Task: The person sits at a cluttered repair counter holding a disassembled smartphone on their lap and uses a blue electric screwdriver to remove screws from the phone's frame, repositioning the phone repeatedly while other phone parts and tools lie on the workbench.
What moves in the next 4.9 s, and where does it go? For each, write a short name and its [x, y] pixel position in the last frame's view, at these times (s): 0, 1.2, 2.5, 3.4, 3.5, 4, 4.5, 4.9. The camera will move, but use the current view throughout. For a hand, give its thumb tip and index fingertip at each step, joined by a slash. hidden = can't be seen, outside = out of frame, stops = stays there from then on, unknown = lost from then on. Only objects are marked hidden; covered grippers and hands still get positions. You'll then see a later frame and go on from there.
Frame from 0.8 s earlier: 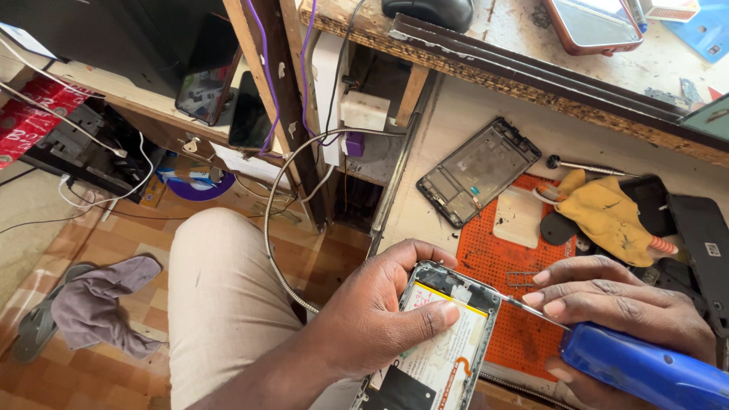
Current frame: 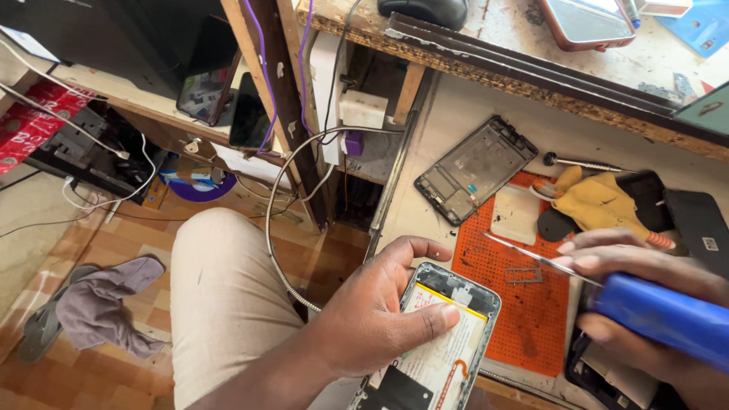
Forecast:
disassembled smartphone with exposed battery: [431, 347] [430, 349] [422, 341] stops
blue electric screwdriver: [661, 315] [673, 338] [669, 378] [658, 364] [657, 362] [655, 362] [644, 364] [639, 365]
left hand: [450, 312]/[452, 263] [448, 301]/[447, 248] [436, 287]/[431, 236] [436, 283]/[440, 252] [435, 283]/[440, 252] [436, 284]/[442, 253] [436, 290]/[445, 256] [437, 294]/[444, 251]
right hand: [567, 326]/[569, 260] [571, 333]/[568, 270] [565, 366]/[560, 301] [556, 356]/[550, 291] [556, 354]/[549, 291] [555, 359]/[546, 295] [551, 359]/[539, 293] [545, 357]/[535, 295]

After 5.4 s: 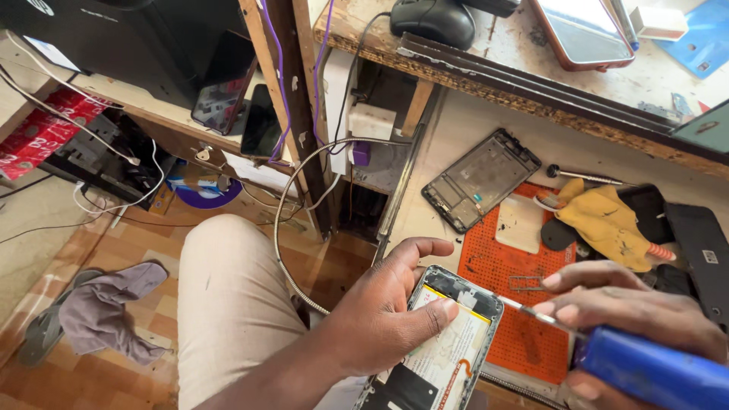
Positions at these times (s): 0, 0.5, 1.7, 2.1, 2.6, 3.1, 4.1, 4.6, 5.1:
disassembled smartphone with exposed battery: [435, 351] [435, 358] [429, 370] [434, 371] [432, 368] [431, 376] [426, 377] [425, 368] [506, 388]
blue electric screwdriver: [658, 371] [626, 356] [657, 390] [665, 393] [674, 392] [667, 392] [664, 389] outside [652, 378]
left hand: [450, 307]/[454, 252] [452, 319]/[459, 260] [451, 306]/[461, 305] [446, 297]/[452, 299] [456, 298]/[468, 300] [447, 302]/[453, 304] [446, 299]/[453, 306] [436, 271]/[435, 283] [513, 276]/[504, 267]
right hand: [567, 371]/[562, 310] [536, 352]/[530, 293] [560, 396]/[550, 318] [580, 401]/[572, 329] [568, 392]/[559, 313] [570, 397]/[552, 327] [562, 393]/[551, 327] [641, 368]/[637, 276] [541, 335]/[555, 280]

